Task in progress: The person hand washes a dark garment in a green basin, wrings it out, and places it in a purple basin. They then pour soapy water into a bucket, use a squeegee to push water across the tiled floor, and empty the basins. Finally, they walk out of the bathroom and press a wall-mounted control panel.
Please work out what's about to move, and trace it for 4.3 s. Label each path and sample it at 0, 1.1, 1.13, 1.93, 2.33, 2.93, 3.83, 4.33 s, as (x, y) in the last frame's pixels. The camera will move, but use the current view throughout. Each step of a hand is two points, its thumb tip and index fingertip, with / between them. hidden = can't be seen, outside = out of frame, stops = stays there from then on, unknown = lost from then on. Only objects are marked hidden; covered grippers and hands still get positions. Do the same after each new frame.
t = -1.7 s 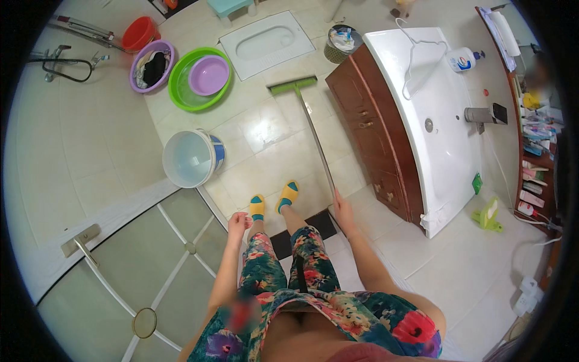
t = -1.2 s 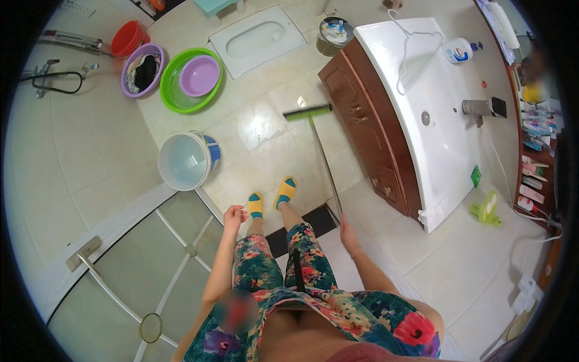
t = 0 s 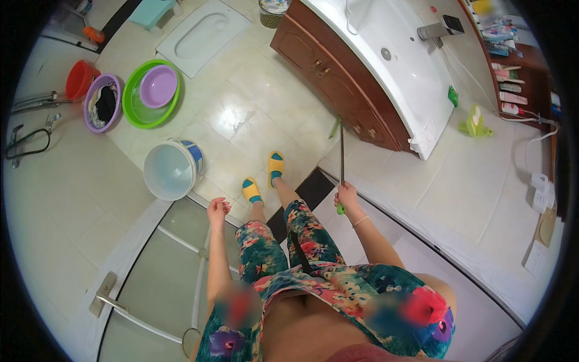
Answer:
green floor squeegee with metal handle: (343, 156) (314, 134) (314, 135) (274, 94) (239, 110) (269, 125) (260, 127) (245, 152)
left hand: (221, 201)/(224, 199) (227, 219)/(231, 218) (227, 218)/(231, 217) (223, 225)/(226, 223) (220, 223)/(224, 220) (222, 228)/(225, 226) (218, 219)/(222, 217) (217, 229)/(219, 226)
right hand: (339, 185)/(337, 184) (302, 166)/(310, 156) (302, 168)/(309, 158) (276, 137)/(281, 120) (267, 155)/(267, 147) (313, 169)/(312, 162) (308, 169)/(305, 163) (309, 189)/(305, 180)

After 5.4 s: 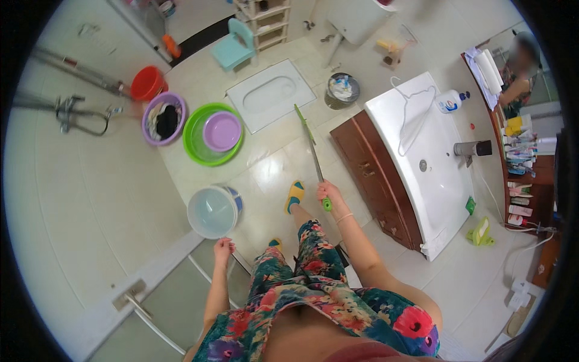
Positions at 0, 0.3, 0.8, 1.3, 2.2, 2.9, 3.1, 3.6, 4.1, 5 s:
green floor squeegee with metal handle: (314, 154) (323, 101) (326, 81) (339, 87) (337, 69) (318, 43) (297, 40) (281, 44) (281, 61) (298, 79)
left hand: (227, 240)/(231, 240) (241, 199)/(245, 200) (221, 149)/(224, 153) (211, 126)/(215, 128) (209, 133)/(213, 135) (210, 140)/(214, 142) (205, 156)/(209, 159) (210, 146)/(215, 147) (206, 156)/(210, 157) (203, 138)/(206, 140)
right hand: (319, 183)/(323, 183) (320, 131)/(321, 134) (320, 106)/(320, 107) (325, 118)/(326, 120) (327, 111)/(330, 111) (315, 76)/(316, 77) (302, 74)/(306, 74) (306, 72)/(305, 74) (303, 95)/(303, 98) (303, 110)/(300, 116)

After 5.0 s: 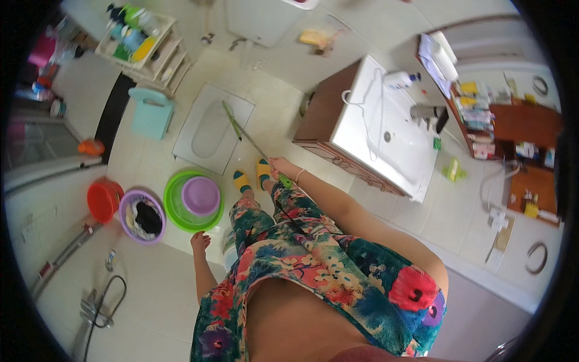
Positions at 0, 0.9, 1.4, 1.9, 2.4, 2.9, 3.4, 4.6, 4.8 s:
green floor squeegee with metal handle: (249, 138) (334, 197) (340, 194) (332, 211) stops
small bit of debris: hidden hidden hidden hidden (376, 135) (379, 137) (333, 107) hidden hidden
left hand: (201, 232)/(204, 231) (211, 211)/(213, 211) (199, 225)/(202, 225) (197, 221)/(200, 222) (187, 239)/(189, 241) (191, 236)/(194, 238) (203, 238)/(206, 239) (239, 256)/(241, 253) (246, 254)/(248, 251)
right hand: (269, 163)/(268, 166) (373, 213)/(373, 215) (383, 204)/(384, 204) (377, 158)/(378, 158) (378, 137)/(379, 137) (379, 137)/(380, 138) (338, 110)/(338, 109) (223, 153)/(223, 151) (220, 156)/(221, 155)

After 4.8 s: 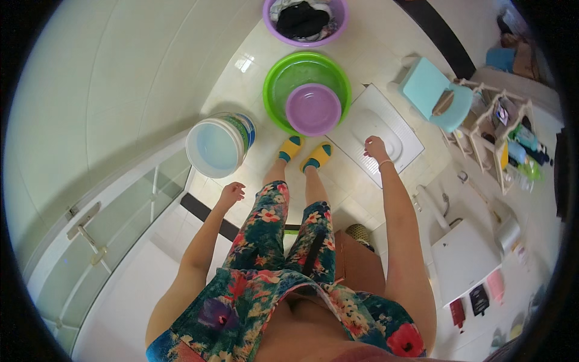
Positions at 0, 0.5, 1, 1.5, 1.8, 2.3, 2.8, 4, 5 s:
small purple plastic basin: (313, 110) (313, 110) (317, 106) (374, 132) (389, 231) (342, 328) (338, 320) hidden hidden
large green plastic basin: (306, 91) (306, 91) (306, 91) (306, 91) (306, 91) (306, 91) (306, 91) (304, 93) (299, 124)
left hand: (240, 187)/(244, 187) (259, 161)/(263, 160) (259, 158)/(264, 157) (271, 146)/(275, 147) (268, 143)/(270, 144) (280, 139)/(281, 141) (254, 140)/(256, 142) (267, 99)/(260, 93) (249, 132)/(244, 131)
right hand: (366, 144)/(365, 143) (343, 119)/(350, 111) (338, 112)/(339, 116) (385, 151)/(388, 151) (381, 257)/(379, 253) (321, 329)/(321, 329) (349, 324)/(351, 319) (351, 115)/(358, 113) (350, 116)/(350, 114)

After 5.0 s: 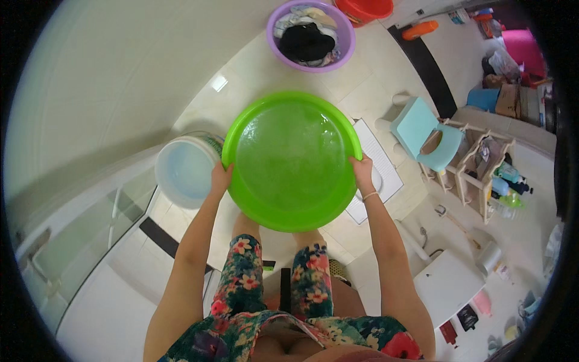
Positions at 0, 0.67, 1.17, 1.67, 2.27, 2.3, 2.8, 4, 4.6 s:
large green plastic basin: (291, 161) (245, 217) (222, 226) (226, 223) (223, 225) (223, 225) (219, 223) (216, 226) (183, 227)
left hand: (232, 165)/(225, 163) (189, 233)/(183, 233) (176, 243)/(172, 243) (177, 238)/(175, 239) (175, 237)/(173, 239) (175, 237)/(172, 239) (173, 234)/(171, 235) (167, 226)/(165, 228) (123, 207)/(122, 212)
right hand: (351, 158)/(350, 155) (305, 200)/(303, 194) (266, 204)/(265, 198) (270, 199)/(271, 194) (266, 200)/(268, 196) (266, 200)/(269, 196) (262, 198)/(265, 197) (269, 201)/(273, 202) (255, 227)/(254, 227)

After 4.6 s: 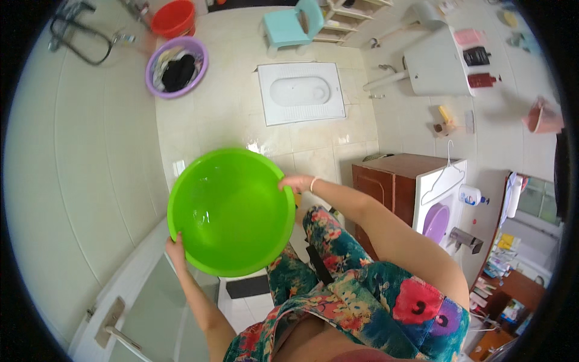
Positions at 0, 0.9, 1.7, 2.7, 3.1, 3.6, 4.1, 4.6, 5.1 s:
large green plastic basin: (232, 212) (360, 94) (278, 172) (279, 164) (295, 150) (306, 158) stops
left hand: (178, 230)/(178, 236) (209, 214)/(209, 216) (215, 207)/(214, 210) (224, 231)/(224, 232) (223, 229)/(222, 229) (234, 218)/(235, 203) (282, 191)/(282, 184) (311, 202)/(307, 197) (330, 217)/(326, 215)
right hand: (282, 188)/(282, 189) (378, 114)/(376, 116) (295, 189)/(292, 193) (295, 184)/(289, 187) (292, 178)/(293, 178) (305, 266)/(299, 263) (281, 266)/(269, 263) (278, 257)/(271, 255) (293, 265)/(288, 267)

